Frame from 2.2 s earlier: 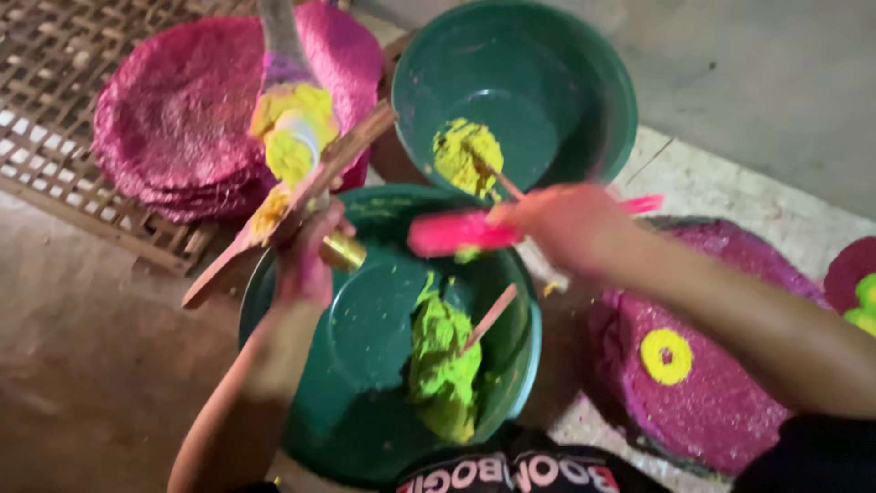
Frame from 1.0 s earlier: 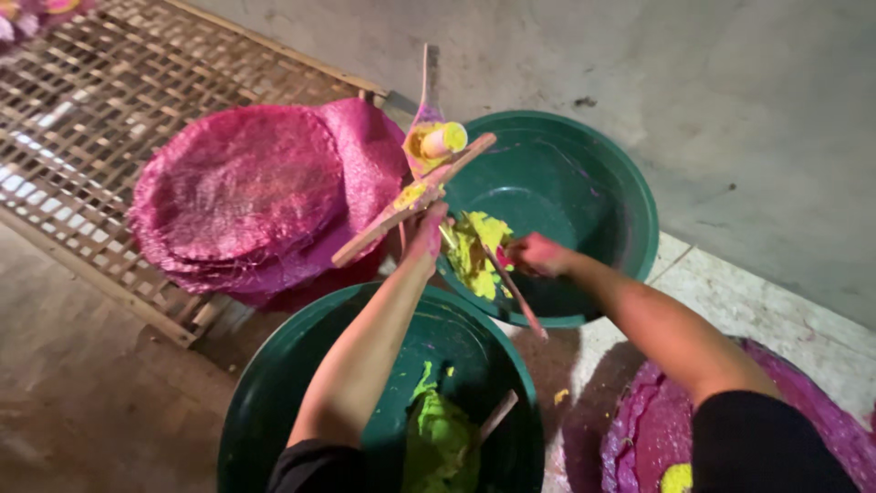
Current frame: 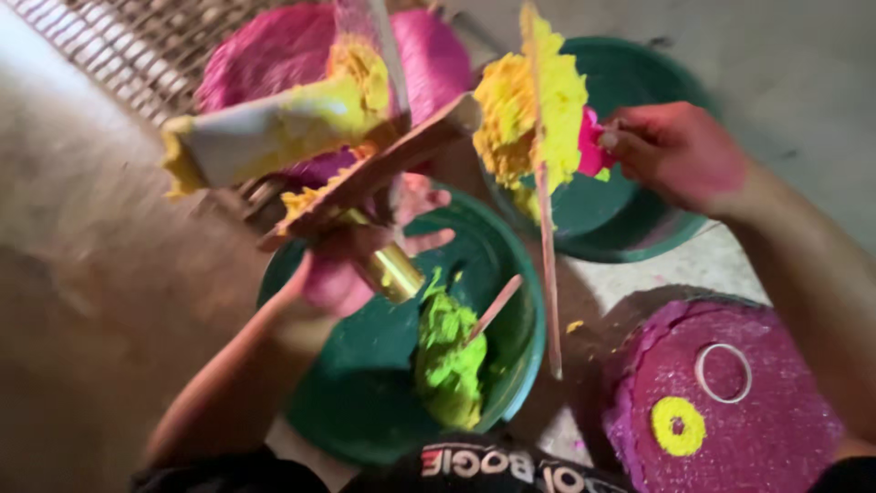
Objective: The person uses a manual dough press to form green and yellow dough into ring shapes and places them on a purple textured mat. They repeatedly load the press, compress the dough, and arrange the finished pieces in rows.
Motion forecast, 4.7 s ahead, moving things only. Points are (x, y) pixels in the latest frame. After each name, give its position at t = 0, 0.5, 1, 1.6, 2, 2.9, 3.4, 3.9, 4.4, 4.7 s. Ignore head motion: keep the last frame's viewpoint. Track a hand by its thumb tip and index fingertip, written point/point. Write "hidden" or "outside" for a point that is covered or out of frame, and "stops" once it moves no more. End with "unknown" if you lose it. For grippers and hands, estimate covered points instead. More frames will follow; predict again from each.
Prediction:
wooden dough press with brass nozzle: (349, 171) (280, 407) (324, 364) (108, 312) (90, 322) (214, 350) (223, 260) (104, 208) (458, 100) (487, 117)
pink spatula: (595, 141) (390, 278) (411, 203) (406, 251) (407, 283) (404, 284) (512, 220) (627, 217) (610, 227) (570, 234)
long wooden stick with yellow dough: (543, 205) (383, 385) (278, 293) stops
lump of yellow dough: (528, 112) (364, 303) (384, 306) (346, 281) (339, 323) (357, 296) (359, 289) stops
left hand: (383, 245)/(405, 192) (317, 453)/(339, 418) (359, 396)/(359, 374) (143, 323)/(169, 305) (127, 337)/(159, 310) (232, 371)/(258, 359) (243, 255)/(271, 252) (62, 179)/(79, 174) (487, 128)/(478, 107) (501, 144)/(499, 147)
right hand: (603, 143)/(599, 164) (386, 290)/(393, 283) (380, 271)/(387, 275) (384, 292)/(388, 289) (398, 296)/(385, 292) (414, 286)/(406, 279) (537, 247)/(525, 231) (635, 214)/(635, 219) (608, 226)/(607, 224) (565, 235)/(561, 238)

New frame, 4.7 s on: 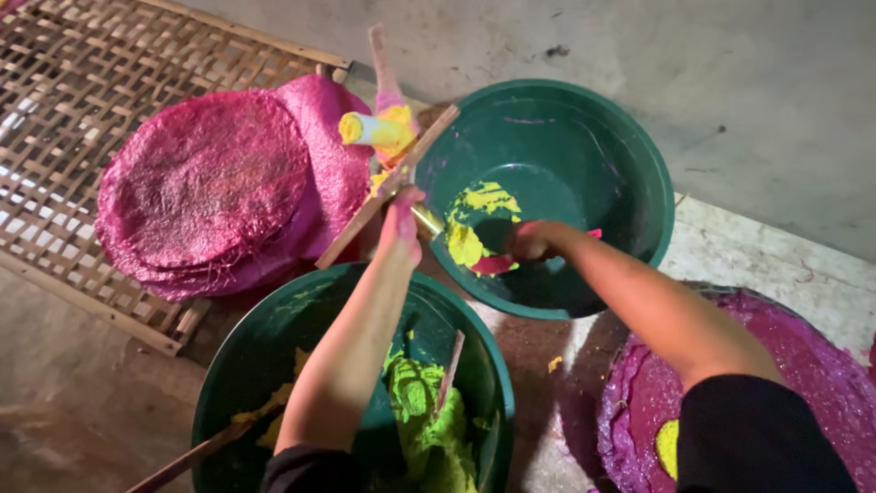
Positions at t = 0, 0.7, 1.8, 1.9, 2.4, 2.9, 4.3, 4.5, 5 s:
wooden dough press with brass nozzle: (391, 167) (391, 165) (390, 164) (385, 156) (170, 182) (7, 306) (426, 184) (426, 184) (362, 157)
pink spatula: (513, 257) (561, 195) (535, 211) (551, 185) (474, 225) (358, 312) (529, 245) (583, 209) (519, 220)
left hand: (413, 191)/(413, 193) (412, 189)/(418, 195) (410, 183)/(412, 182) (410, 181)/(411, 182) (197, 178)/(193, 163) (73, 244)/(70, 223) (452, 217)/(444, 195) (451, 214)/(446, 202) (400, 203)/(379, 178)
right hand: (507, 261)/(505, 263) (557, 194)/(560, 190) (537, 202)/(533, 198) (539, 186)/(539, 186) (505, 245)/(501, 244) (425, 345)/(387, 309) (549, 245)/(543, 244) (590, 209)/(585, 210) (527, 217)/(516, 212)

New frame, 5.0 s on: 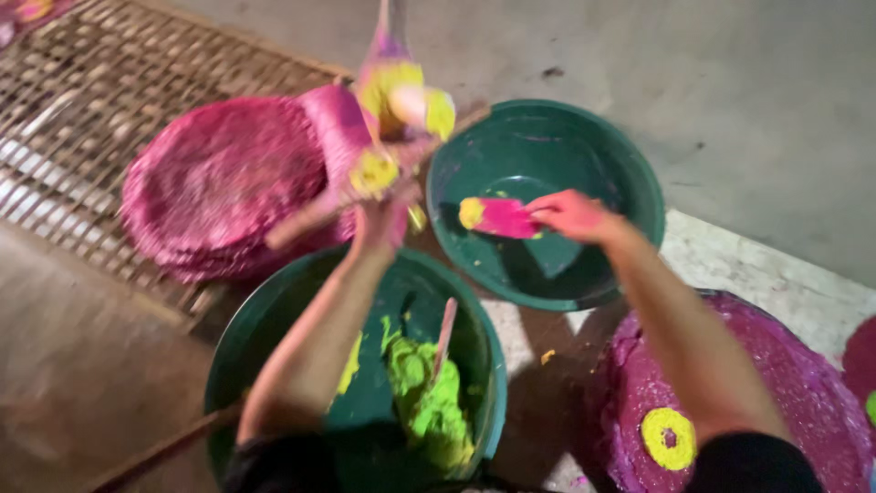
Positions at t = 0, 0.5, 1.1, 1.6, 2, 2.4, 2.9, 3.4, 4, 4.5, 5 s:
wooden dough press with brass nozzle: (383, 144) (123, 306) outside outside outside outside outside outside outside outside outside
pink spatula: (520, 218) (359, 342) (556, 216) (528, 241) (407, 282) (392, 304) (444, 301) (441, 288) (565, 185) (537, 254) (535, 251)
smaller green plastic basin: (545, 204) (545, 204) (545, 204) (545, 204) (545, 204) (545, 204) (545, 204) (545, 204) (545, 204) (556, 210) (545, 295)
left hand: (414, 189)/(396, 164) (204, 342)/(181, 329) outside outside outside outside outside outside outside outside outside
right hand: (528, 215)/(518, 210) (375, 372)/(337, 346) (568, 257)/(558, 220) (554, 262)/(535, 240) (407, 280)/(411, 276) (390, 308)/(389, 305) (445, 324)/(454, 320) (444, 285)/(454, 284) (581, 205)/(588, 186) (606, 263)/(601, 265) (688, 397)/(656, 383)

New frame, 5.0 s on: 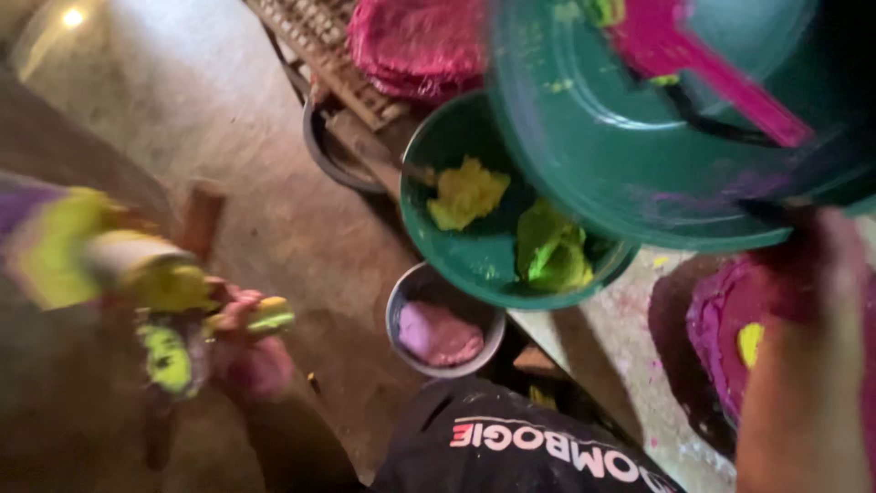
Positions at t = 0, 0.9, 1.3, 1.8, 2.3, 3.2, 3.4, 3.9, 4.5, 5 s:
wooden dough press with brass nozzle: (151, 301) (46, 346) (111, 193) (310, 94) (432, 86) (432, 111) (430, 112) (438, 90) (476, 126) (457, 47)
pink spatula: (691, 58) (422, 307) hidden hidden hidden hidden hidden hidden hidden hidden
smaller green plastic basin: (691, 96) (405, 278) (396, 256) hidden hidden hidden hidden hidden hidden hidden
long wooden stick with yellow dough: (397, 164) (397, 164) (397, 164) (397, 164) (441, 166) (510, 169) (483, 201) (548, 185) (570, 126) (488, 167)
left hand: (254, 313)/(229, 295) (132, 371)/(112, 355) (149, 217)/(138, 196) (331, 158)/(337, 129) (442, 133)/(440, 99) (441, 152)/(435, 129) (443, 150)/(429, 119) (448, 117)/(443, 83) (470, 151)/(482, 116) (466, 78)/(457, 28)
right hand: (802, 212)/(771, 201) (431, 289)/(432, 292) (438, 261)/(441, 269) (475, 336)/(470, 348) (429, 198)/(434, 219) (529, 205)/(516, 184) (505, 238)/(486, 208) (570, 216)/(557, 212) (510, 159)/(507, 143) (500, 199)/(499, 171)

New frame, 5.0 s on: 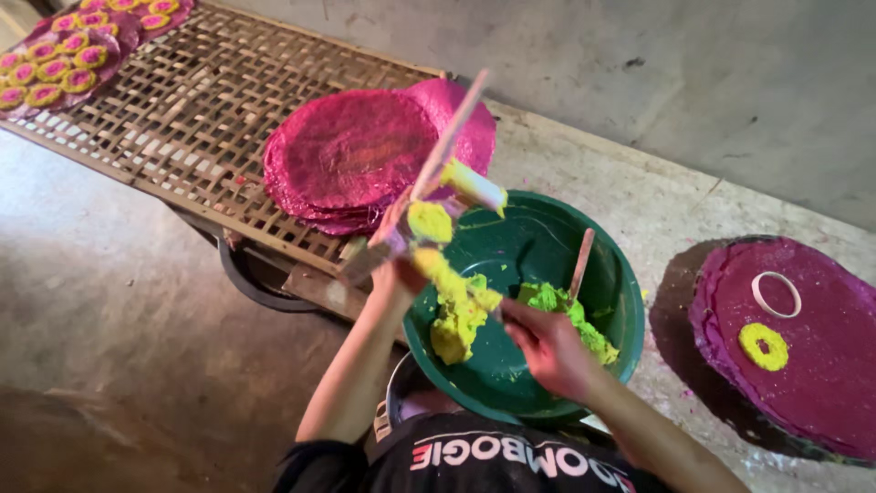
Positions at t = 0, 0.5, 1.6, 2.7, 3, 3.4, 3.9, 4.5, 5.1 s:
wooden dough press with brass nozzle: (431, 205) (449, 212) (429, 230) (417, 173) (609, 284) outside outside outside outside
long wooden stick with yellow dough: (500, 310) (554, 287) (637, 298) (569, 333) (578, 324) (589, 315) stops
white ring mold: (776, 294) (776, 294) (776, 294) (776, 294) (776, 294) (776, 294) (776, 294) (776, 294) (819, 325)
round tray of purple textured mats: (791, 342) (791, 342) (791, 342) (791, 342) (791, 342) (791, 342) (791, 342) (832, 339) (867, 325)
left hand: (446, 227)/(427, 191) (445, 229)/(431, 192) (450, 254)/(442, 213) (427, 224)/(408, 191) (587, 359)/(598, 330) outside outside (757, 289)/(734, 257) (827, 359)/(846, 337)
right hand: (513, 327)/(502, 300) (551, 301)/(542, 283) (599, 313)/(577, 288) (525, 341)/(529, 342) (733, 311)/(691, 257) outside outside outside outside

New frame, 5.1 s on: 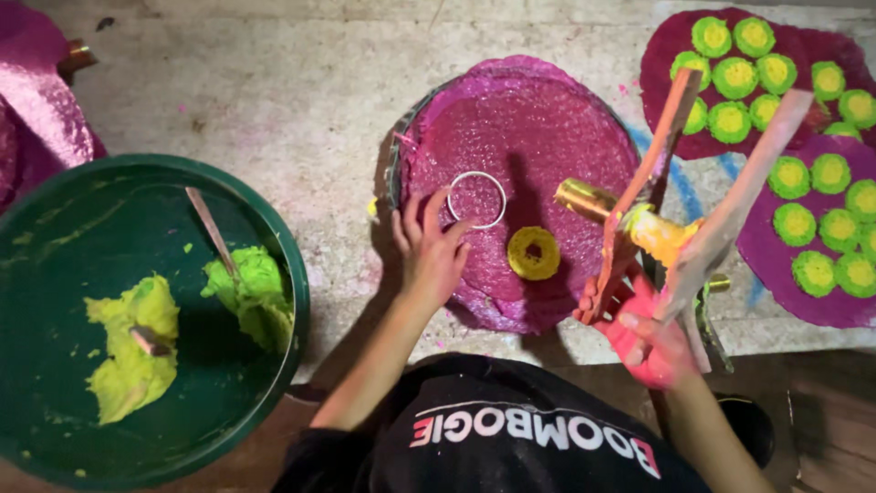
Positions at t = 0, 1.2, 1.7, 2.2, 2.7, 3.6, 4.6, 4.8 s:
wooden dough press with brass nozzle: (657, 233) (526, 198) (509, 199) (471, 195) (604, 179) (650, 178) (462, 167) (461, 147)
white ring mold: (476, 200) (467, 238) (467, 238) (467, 238) (468, 228) (457, 162) (439, 197) (439, 197)
left hand: (466, 248)/(470, 221) (414, 135)/(428, 116) (402, 140)/(414, 136) (350, 127)/(381, 129) (474, 204)/(458, 151) (468, 202)/(450, 114) (334, 113)/(368, 131) (340, 88)/(371, 109)
right hand: (630, 322)/(611, 257) (603, 210)/(573, 265) (565, 214)/(566, 262) (521, 224)/(527, 258) (648, 200)/(620, 246) (726, 230)/(627, 223) (507, 172)/(518, 208) (505, 157)/(512, 176)

